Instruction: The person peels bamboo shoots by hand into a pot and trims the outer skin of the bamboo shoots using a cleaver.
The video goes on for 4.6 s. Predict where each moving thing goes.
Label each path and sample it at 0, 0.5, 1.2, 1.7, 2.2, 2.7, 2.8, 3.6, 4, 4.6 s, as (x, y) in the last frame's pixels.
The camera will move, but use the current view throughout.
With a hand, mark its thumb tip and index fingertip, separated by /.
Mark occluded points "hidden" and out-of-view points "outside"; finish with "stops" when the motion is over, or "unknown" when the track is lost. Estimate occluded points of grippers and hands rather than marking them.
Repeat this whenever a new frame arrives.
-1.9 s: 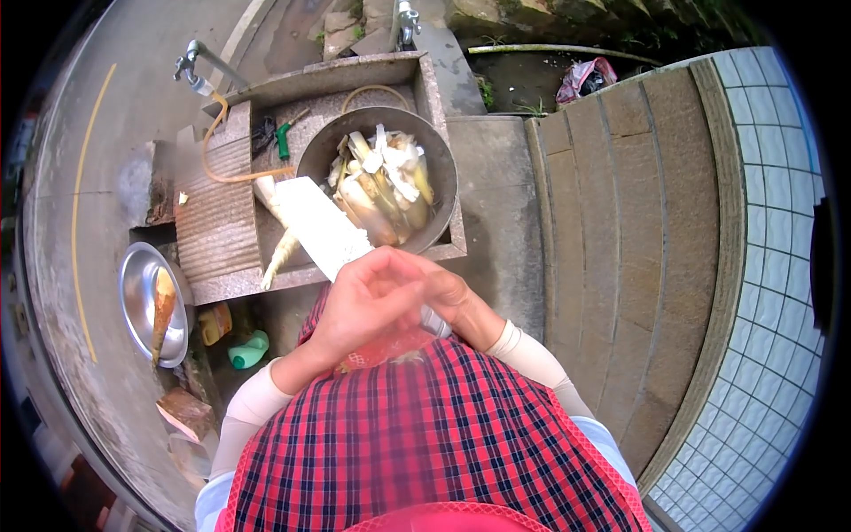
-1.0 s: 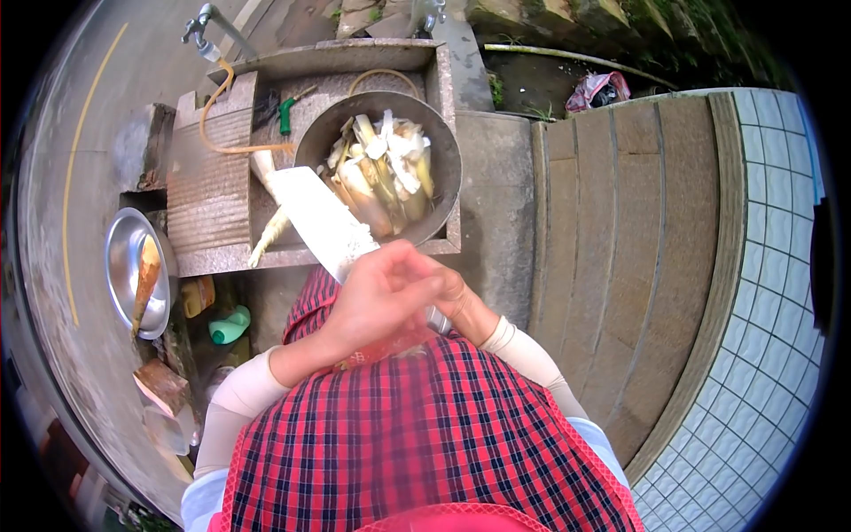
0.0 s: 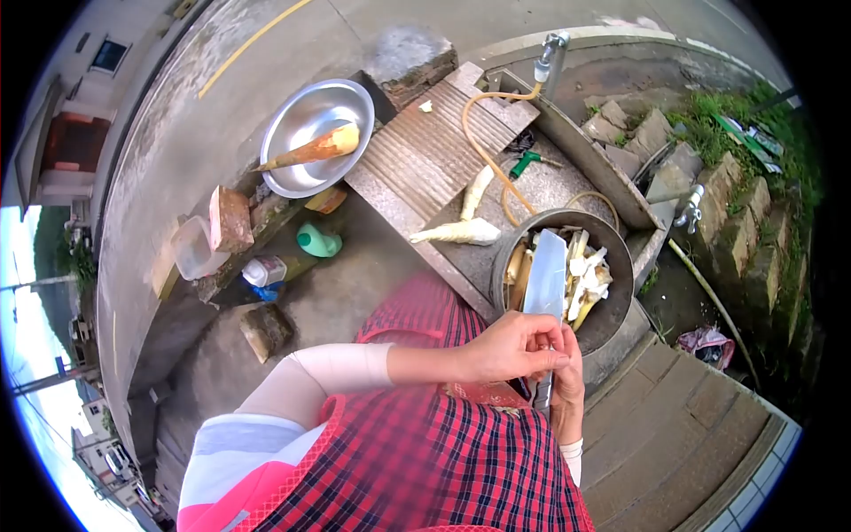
steel cleaver with striped handle: (544, 295) (486, 240) (520, 251) (611, 324) (611, 359) (596, 325) (596, 323) (594, 333) stops
large bamboo shoot: (319, 148) (319, 146) (322, 147) (386, 148) (556, 310) (558, 298) (561, 296) (559, 306) (551, 307) (558, 311)
left hand: (559, 353)/(551, 351) (283, 170)/(279, 160) (273, 153)/(276, 141) (318, 193)/(310, 172) (541, 331)/(531, 337) (547, 308)/(543, 337) (546, 304)/(548, 336) (542, 312)/(536, 338) (535, 335)/(520, 347) (534, 340)/(523, 354)
right hand: (554, 355)/(553, 324) (497, 275)/(500, 266) (517, 278)/(521, 273) (606, 354)/(606, 341) (602, 382)/(606, 370) (576, 366)/(592, 349) (576, 364)/(592, 348) (581, 352)/(581, 359) (589, 336)/(587, 342) (597, 337)/(596, 343)

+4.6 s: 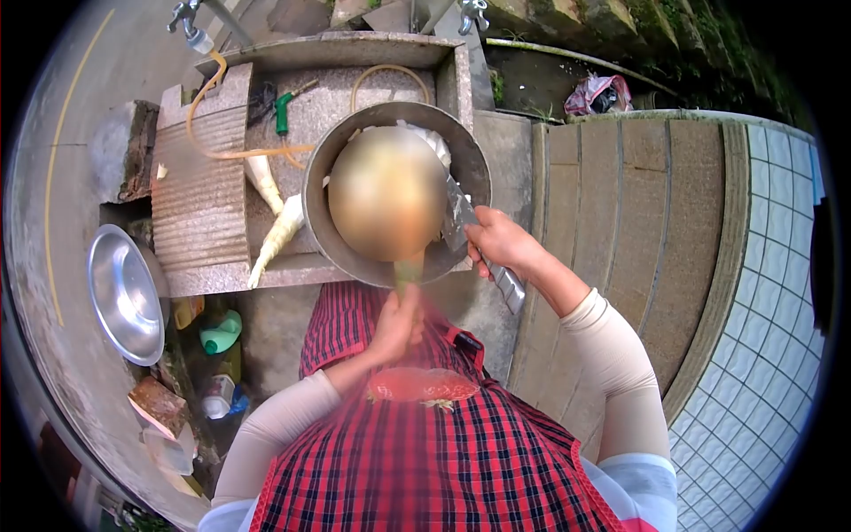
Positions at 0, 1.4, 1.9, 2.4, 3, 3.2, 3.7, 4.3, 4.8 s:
steel cleaver with striped handle: (461, 221) (432, 206) (423, 201) (418, 197) (419, 203) (413, 194) (413, 209) (413, 206) (408, 192)
large bamboo shoot: (411, 226) (403, 227) (401, 228) (399, 227) (397, 230) (391, 229) stops
left hand: (408, 282)/(413, 299) (405, 275)/(410, 296) (404, 275)/(411, 295) (398, 274)/(412, 296) stops
right hand: (465, 227)/(469, 233) (442, 226)/(440, 236) (427, 232)/(427, 236) (419, 229)/(419, 230) (420, 232)/(422, 234) (416, 227)/(417, 227) (419, 239)/(422, 244) (417, 240)/(421, 240) (406, 225)/(415, 219)

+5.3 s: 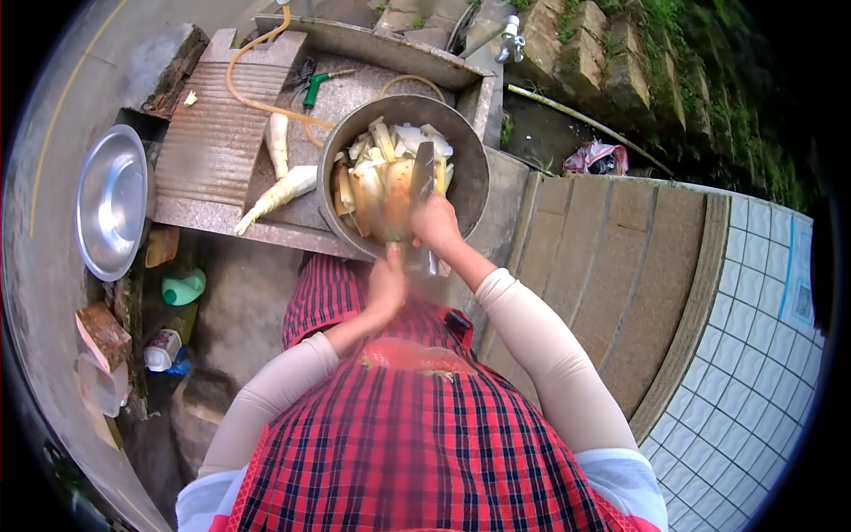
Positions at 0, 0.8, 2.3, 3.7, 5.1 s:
steel cleaver with striped handle: (423, 182) (423, 189) (433, 212) (420, 193) (429, 223)
large bamboo shoot: (398, 202) (399, 206) (396, 221) (394, 217) (401, 217)
left hand: (391, 244)/(398, 272) (389, 244)/(404, 269) (397, 260)/(405, 278) stops
right hand: (420, 212)/(420, 216) (420, 211)/(417, 216) (431, 229)/(429, 232) (418, 218)/(420, 225) (422, 249)/(423, 257)

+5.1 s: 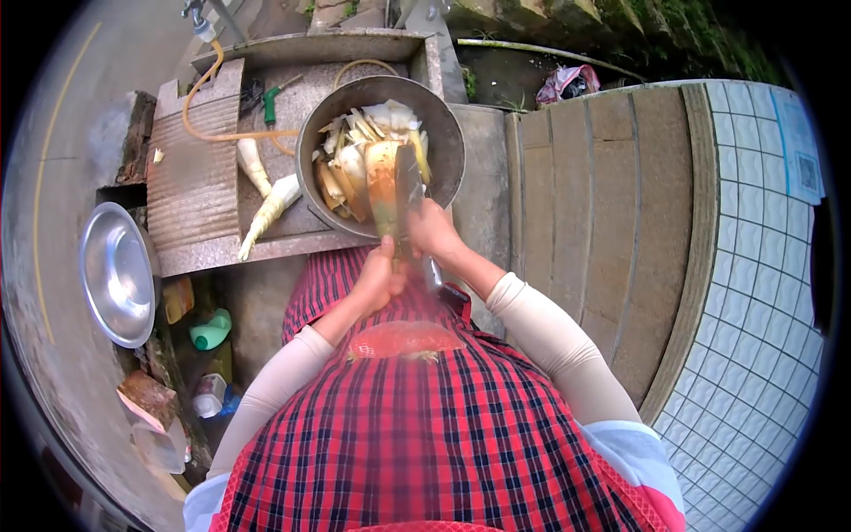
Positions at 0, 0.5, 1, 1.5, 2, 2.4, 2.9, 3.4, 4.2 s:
steel cleaver with striped handle: (411, 188) (397, 180) (400, 172) (394, 169) (390, 165) (388, 147) (378, 122) (382, 161) (371, 165)
large bamboo shoot: (383, 190) (375, 184) (375, 182) (374, 180) (371, 182) (372, 183) (370, 182) (366, 179) (361, 182)
left hand: (387, 234)/(408, 254) (378, 227)/(397, 251) (377, 226)/(397, 244) stops
right hand: (411, 213)/(415, 221) (401, 209)/(408, 209) (401, 194)/(405, 201) (397, 194)/(401, 199) (393, 193)/(399, 192) (385, 180)/(392, 179) (378, 158)/(380, 157) (394, 193)/(394, 198) (384, 192)/(384, 191)

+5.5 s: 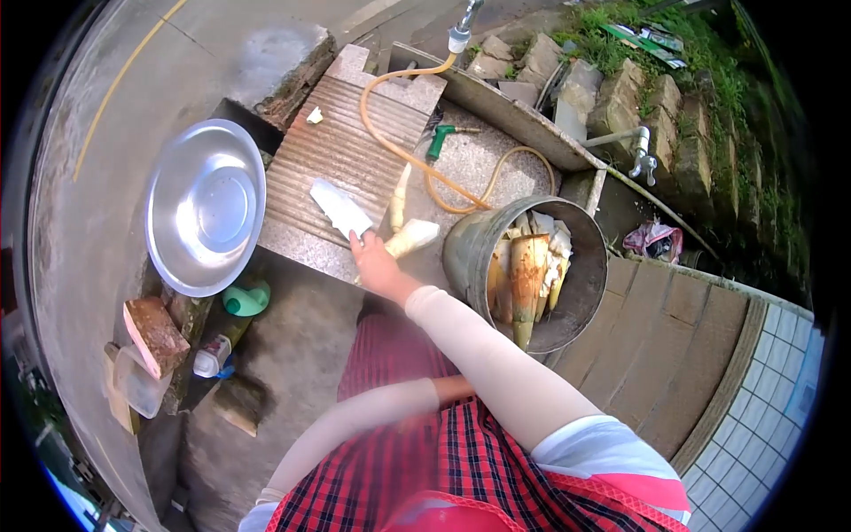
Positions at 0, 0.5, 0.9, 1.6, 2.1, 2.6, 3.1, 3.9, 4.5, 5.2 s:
large bamboo shoot: (527, 283) (530, 287) (547, 293) (569, 303) (561, 306) (567, 310) (563, 300) (549, 329) (539, 334) (552, 330)
orange-brown bamboo husk: hidden hidden hidden hidden hidden hidden (580, 301) (581, 312) (573, 312) (585, 264)
left hand: (514, 372)/(511, 378) (525, 358)/(515, 375) (538, 352)/(531, 355) (569, 280)/(564, 273) (550, 286)/(555, 276) (538, 284)/(540, 262) (553, 286)/(551, 279) (544, 294)/(555, 282) (536, 293)/(541, 289) (579, 247)/(582, 227)
right hand: (365, 262)/(354, 233) (551, 294)/(556, 284) (532, 331)/(528, 331) (554, 361)/(564, 349) (548, 368)/(561, 355) (568, 376)/(563, 366) (576, 364)/(567, 367) (548, 383)/(547, 376) (538, 384)/(533, 373) (545, 390)/(552, 379)

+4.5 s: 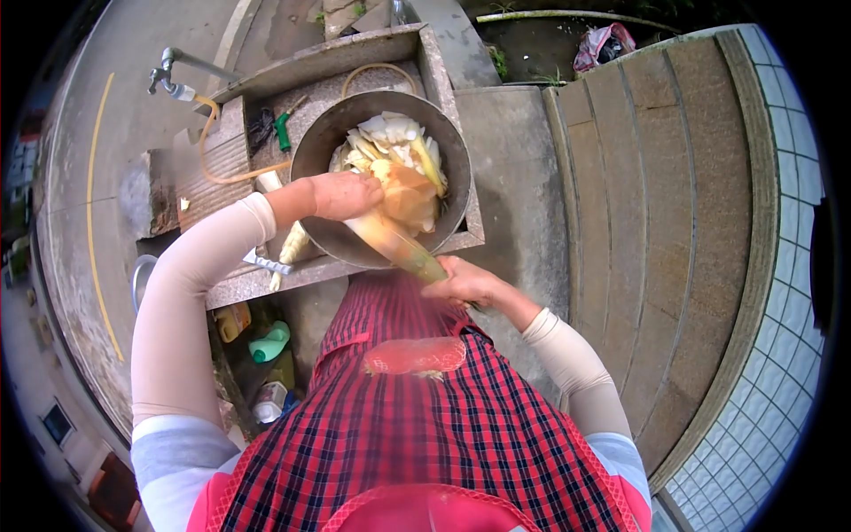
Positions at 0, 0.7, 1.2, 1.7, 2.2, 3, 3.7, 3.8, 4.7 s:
large bamboo shoot: (394, 242) (406, 228) (394, 222) (393, 223) (387, 223) (392, 207) (372, 219) (373, 220) (395, 259)
orange-brown bamboo husk: (407, 197) (399, 137) stops
pale bamboo husk: hidden hidden hidden hidden hidden (374, 236) (409, 202) stops
left hand: (363, 206)/(367, 198) (343, 139)/(336, 120) (368, 207)/(375, 205) (373, 210)/(379, 202) (373, 216)/(383, 207) (359, 225)/(357, 194) (351, 207)/(345, 187) (349, 211)/(339, 189) (378, 202)/(388, 190)
right hand: (425, 294)/(426, 282) (444, 295)/(455, 277) (421, 293)/(431, 270) (419, 291)/(433, 268) (415, 291)/(432, 273) (431, 270)/(413, 271) (405, 284)/(400, 287) (400, 289)/(399, 287) (418, 314)/(424, 305)

